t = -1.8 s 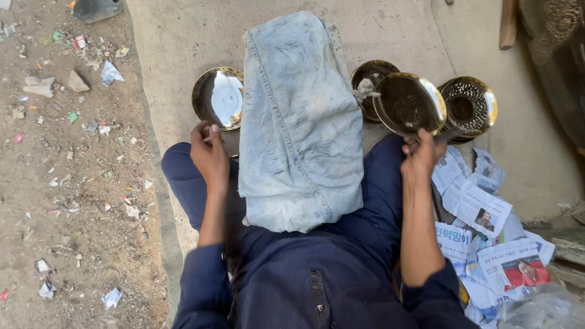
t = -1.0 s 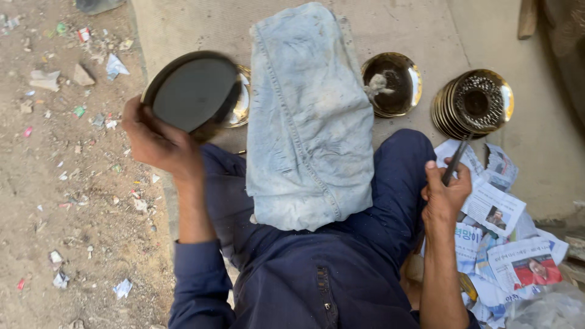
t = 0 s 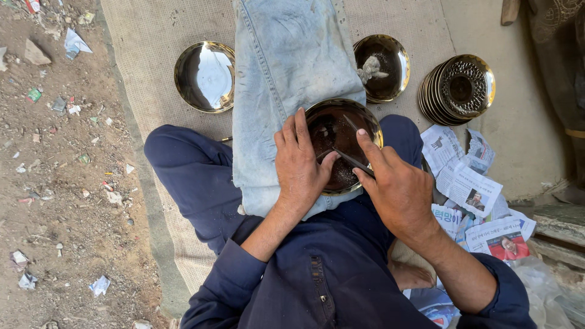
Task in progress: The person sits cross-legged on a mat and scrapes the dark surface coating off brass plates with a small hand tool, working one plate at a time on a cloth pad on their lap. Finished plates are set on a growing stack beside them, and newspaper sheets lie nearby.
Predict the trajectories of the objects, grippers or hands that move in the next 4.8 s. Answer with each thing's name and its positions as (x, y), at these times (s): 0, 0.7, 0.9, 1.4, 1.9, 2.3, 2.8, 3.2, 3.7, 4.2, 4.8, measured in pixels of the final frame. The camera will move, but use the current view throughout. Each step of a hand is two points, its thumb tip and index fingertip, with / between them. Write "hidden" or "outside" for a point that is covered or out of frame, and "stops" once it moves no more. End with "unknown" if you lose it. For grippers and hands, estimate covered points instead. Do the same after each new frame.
dark coated brass plate: (338, 146) (338, 147) (338, 147) (329, 156) (321, 156) (319, 165) (315, 167) (315, 162) (314, 162) (311, 167) (312, 168)
metal divider scraping tool: (356, 159) (355, 159) (355, 160) (348, 150) (342, 152) (337, 156) (334, 158) (333, 156) (331, 158) stops
left hand: (334, 158)/(299, 109) (335, 157)/(301, 110) (335, 156)/(301, 109) (318, 112)/(307, 114) (286, 161)/(279, 174) (304, 119)/(292, 122) (309, 112)/(295, 116) (280, 166)/(273, 178) (278, 159)/(270, 170) (294, 119)/(283, 126) (304, 117)/(292, 121)
right hand: (355, 175)/(362, 131) (354, 177)/(359, 134) (353, 176)/(359, 133) (352, 159)/(338, 113) (344, 160)/(337, 112) (340, 164)/(336, 116) (336, 164)/(336, 119) (335, 164)/(332, 116) (334, 165)/(330, 118) (331, 166)/(327, 119) (332, 168)/(330, 123)

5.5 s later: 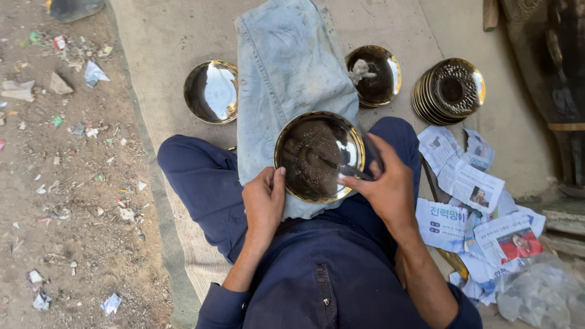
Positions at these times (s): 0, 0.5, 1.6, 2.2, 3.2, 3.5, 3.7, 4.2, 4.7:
dark coated brass plate: (320, 157) (413, 109) (374, 72) stops
dark coated brass plate: (213, 92) (213, 92) (165, 75) (330, 137) (330, 137) (330, 137) (325, 140) (324, 145) (323, 149)
metal divider scraping tool: (358, 170) (470, 127) (436, 133) (361, 144) (347, 144) (342, 137) (336, 132) (334, 138) (329, 144)
left hand: (280, 168)/(275, 183) (301, 135)/(302, 123) (128, 70)/(129, 69) (328, 142)/(296, 106) unknown
right hand: (342, 179)/(369, 140) (439, 127)/(446, 124) (412, 138)/(424, 136) (360, 155)/(369, 112) (345, 158)/(346, 116) (344, 147)/(340, 104) (341, 139)/(324, 99) (337, 144)/(328, 102) (335, 149)/(327, 107)

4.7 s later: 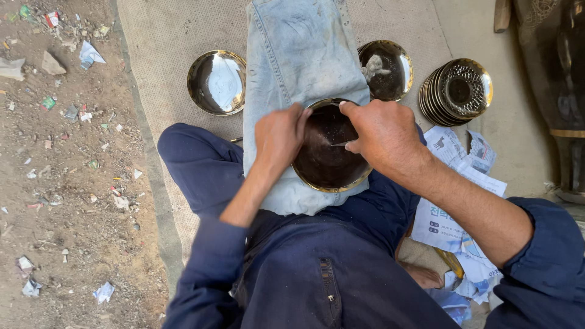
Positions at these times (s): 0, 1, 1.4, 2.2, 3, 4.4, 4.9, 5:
dark coated brass plate: (333, 147) (329, 147) (329, 149) (327, 152) (329, 150) (390, 69) stops
dark coated brass plate: (218, 82) (218, 82) (218, 82) (218, 82) (218, 82) (207, 86) (328, 124) (336, 133)
metal divider scraping tool: (343, 143) (340, 141) (340, 145) (336, 147) (343, 156) (419, 136) (443, 136) (427, 145)
left hand: (309, 111)/(299, 119) (298, 133)/(284, 142) (294, 133)/(285, 145) (289, 155)/(282, 168) (290, 156)/(285, 172) (177, 86)/(175, 84) (281, 103)/(280, 91) (301, 109)/(300, 92)
right hand: (348, 148)/(343, 105) (345, 147)/(339, 103) (345, 149)/(342, 106) (341, 150)/(334, 108) (351, 164)/(367, 124) (401, 135)/(415, 133) (411, 141)/(448, 118) (401, 150)/(441, 117)

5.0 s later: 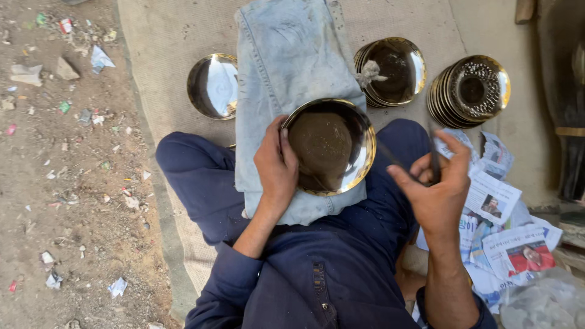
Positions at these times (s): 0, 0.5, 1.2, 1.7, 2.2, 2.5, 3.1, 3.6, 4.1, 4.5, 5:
dark coated brass plate: (327, 147) (328, 148) (320, 152) (316, 153) (316, 157) (316, 159) (315, 160) (319, 163) (319, 166) stops
metal divider scraping tool: (420, 164) (348, 161) (336, 152) (334, 152) (328, 156) (331, 156) (326, 155) (332, 159) (329, 162) stops
left hand: (283, 127)/(282, 110) (326, 158)/(284, 110) (301, 130)/(292, 109) (280, 153)/(273, 166) (302, 113)/(289, 120) (285, 169)/(278, 178) (306, 110)/(293, 116) (286, 158)/(277, 168) (282, 148)/(274, 158) (304, 119)/(291, 122) (281, 165)/(275, 178)
right hand: (393, 169)/(436, 135) (346, 174)/(348, 129) (342, 160)/(331, 112) (339, 155)/(335, 108) (334, 161)/(332, 116) (336, 163)/(336, 119) (331, 156)/(316, 121) (338, 162)/(328, 123) (336, 169)/(330, 124) stops

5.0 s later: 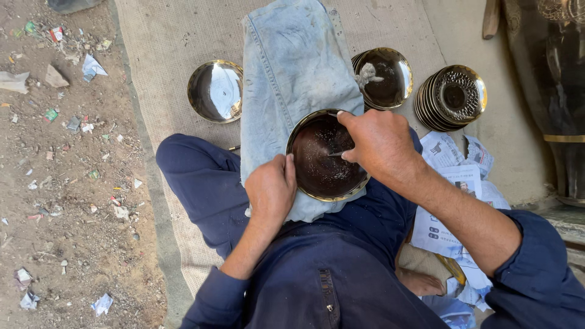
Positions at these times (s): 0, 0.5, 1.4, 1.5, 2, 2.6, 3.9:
dark coated brass plate: (329, 155) (328, 155) (321, 161) (322, 159) (399, 126) (384, 74) (384, 74)
dark coated brass plate: (217, 91) (217, 91) (217, 91) (217, 91) (217, 91) (217, 91) (328, 140)
metal divider scraping tool: (339, 154) (340, 154) (335, 167) (355, 171) (452, 140) (415, 128) (414, 150)
left hand: (292, 157)/(284, 171) (292, 149)/(283, 165) (282, 170)/(278, 188) (283, 169)/(278, 186) (320, 145)/(320, 129) (218, 120)/(197, 121) (302, 118)/(292, 102)
right hand: (344, 157)/(340, 114) (346, 158)/(345, 118) (346, 178)/(359, 138) (348, 183)/(365, 147) (424, 146)/(427, 140) (399, 125)/(404, 126) (392, 159)/(426, 123)

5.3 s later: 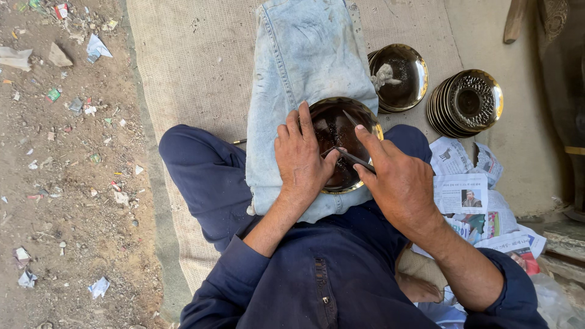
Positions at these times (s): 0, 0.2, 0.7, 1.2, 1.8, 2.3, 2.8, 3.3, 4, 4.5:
dark coated brass plate: (340, 145) (340, 145) (333, 147) (333, 147) (333, 149) stops
metal divider scraping tool: (358, 159) (357, 158) (347, 146) (347, 144) (347, 147) (344, 150) (344, 151) stops
left hand: (336, 156)/(302, 104) (335, 155)/(301, 102) (318, 107)/(306, 108) (292, 149)/(285, 163) (296, 138)/(287, 152) (327, 106)/(312, 109) (309, 119)/(295, 125) (293, 158)/(286, 172) (292, 159)/(284, 172) (306, 119)/(294, 128)
right hand: (355, 170)/(361, 127) (355, 170)/(361, 126) (353, 151)/(339, 110) (350, 153)/(344, 107) (352, 152)/(349, 108) (350, 155)/(347, 113) (347, 156)/(348, 113) (351, 157)/(352, 116) stops

